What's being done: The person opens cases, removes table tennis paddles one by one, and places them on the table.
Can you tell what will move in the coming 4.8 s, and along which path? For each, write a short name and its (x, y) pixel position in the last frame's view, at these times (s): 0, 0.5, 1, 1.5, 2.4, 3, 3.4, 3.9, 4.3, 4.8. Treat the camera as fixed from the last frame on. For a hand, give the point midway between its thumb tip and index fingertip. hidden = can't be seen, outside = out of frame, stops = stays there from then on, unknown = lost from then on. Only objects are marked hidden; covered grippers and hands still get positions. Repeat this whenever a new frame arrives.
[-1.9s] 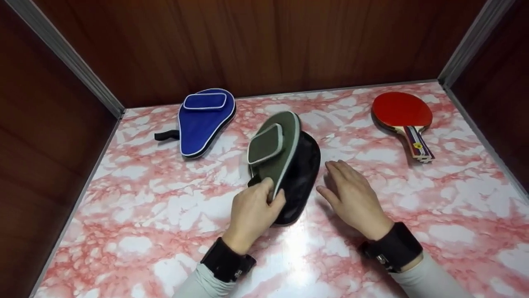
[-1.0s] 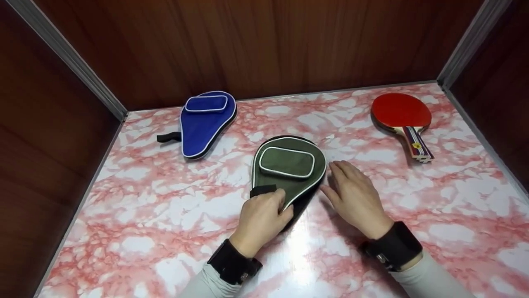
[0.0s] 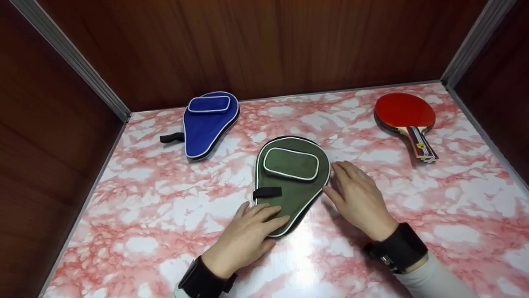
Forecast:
green paddle case: (289, 178) (290, 175) (285, 155) (277, 138) (276, 126) stops
left hand: (286, 225) (290, 222) (290, 195) (287, 172) (285, 156) (268, 144) (231, 136) (217, 140) stops

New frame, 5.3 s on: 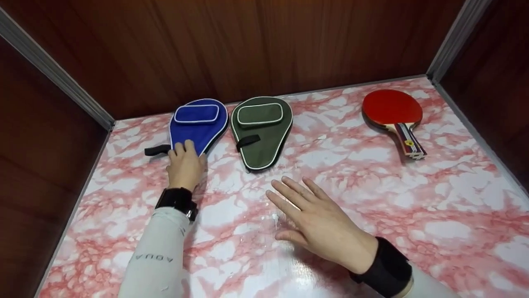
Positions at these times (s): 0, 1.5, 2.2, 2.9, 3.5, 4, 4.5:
blue paddle case: (197, 130) (189, 162) (206, 167) (265, 170) (308, 190) (311, 199) (305, 198)
left hand: (200, 145) (194, 173) (204, 181) (263, 195) (309, 210) (299, 197) (279, 151)
right hand: (276, 211) (284, 204) (284, 204) (297, 187) (322, 165) (319, 178) (315, 181)

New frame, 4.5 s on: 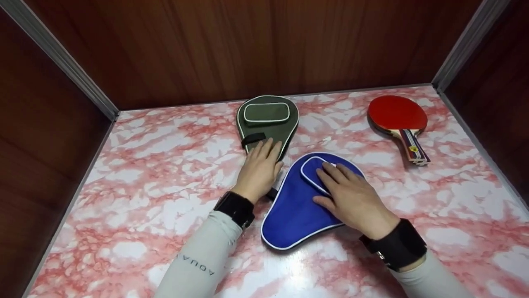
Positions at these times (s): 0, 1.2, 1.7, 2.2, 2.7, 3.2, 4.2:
green paddle case: (267, 126) (210, 126) (202, 126) stops
blue paddle case: (311, 197) hidden (307, 197) (298, 188) (298, 188) (298, 185) (293, 188)
left hand: (284, 150) (225, 148) (230, 147) (284, 173) (303, 187) (293, 178) (310, 187)

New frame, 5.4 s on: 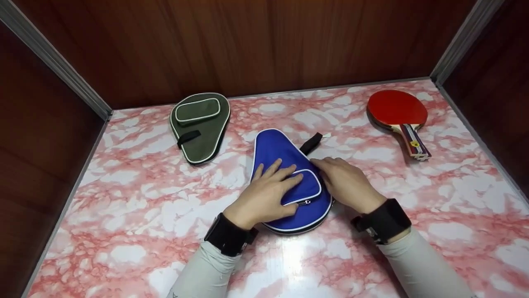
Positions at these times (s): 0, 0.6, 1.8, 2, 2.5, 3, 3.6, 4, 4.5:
right hand: (318, 165) (333, 194) (337, 197) stops

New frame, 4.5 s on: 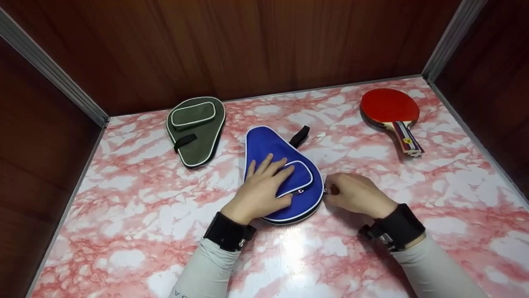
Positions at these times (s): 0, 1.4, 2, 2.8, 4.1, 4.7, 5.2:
blue paddle case: (281, 176) (281, 176) (281, 176) (285, 190) (280, 184) (277, 179) (275, 178)
right hand: (334, 195) (330, 211) (323, 214) (343, 182) (341, 184) (336, 189) (332, 196)

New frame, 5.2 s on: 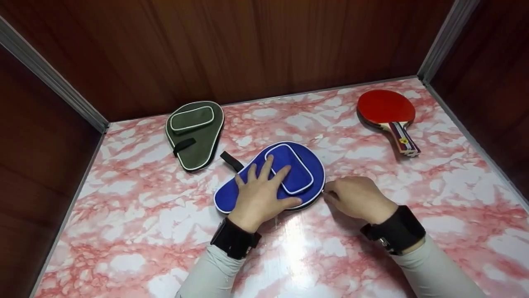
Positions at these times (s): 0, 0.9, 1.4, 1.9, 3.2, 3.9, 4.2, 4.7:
blue paddle case: (274, 180) (285, 174) (285, 173) (285, 173) (293, 165) stops
left hand: (298, 181) (290, 189) (290, 188) unknown
right hand: (330, 197) (340, 170) (338, 178) (329, 187) (333, 176) (330, 194) (332, 200) (328, 207)

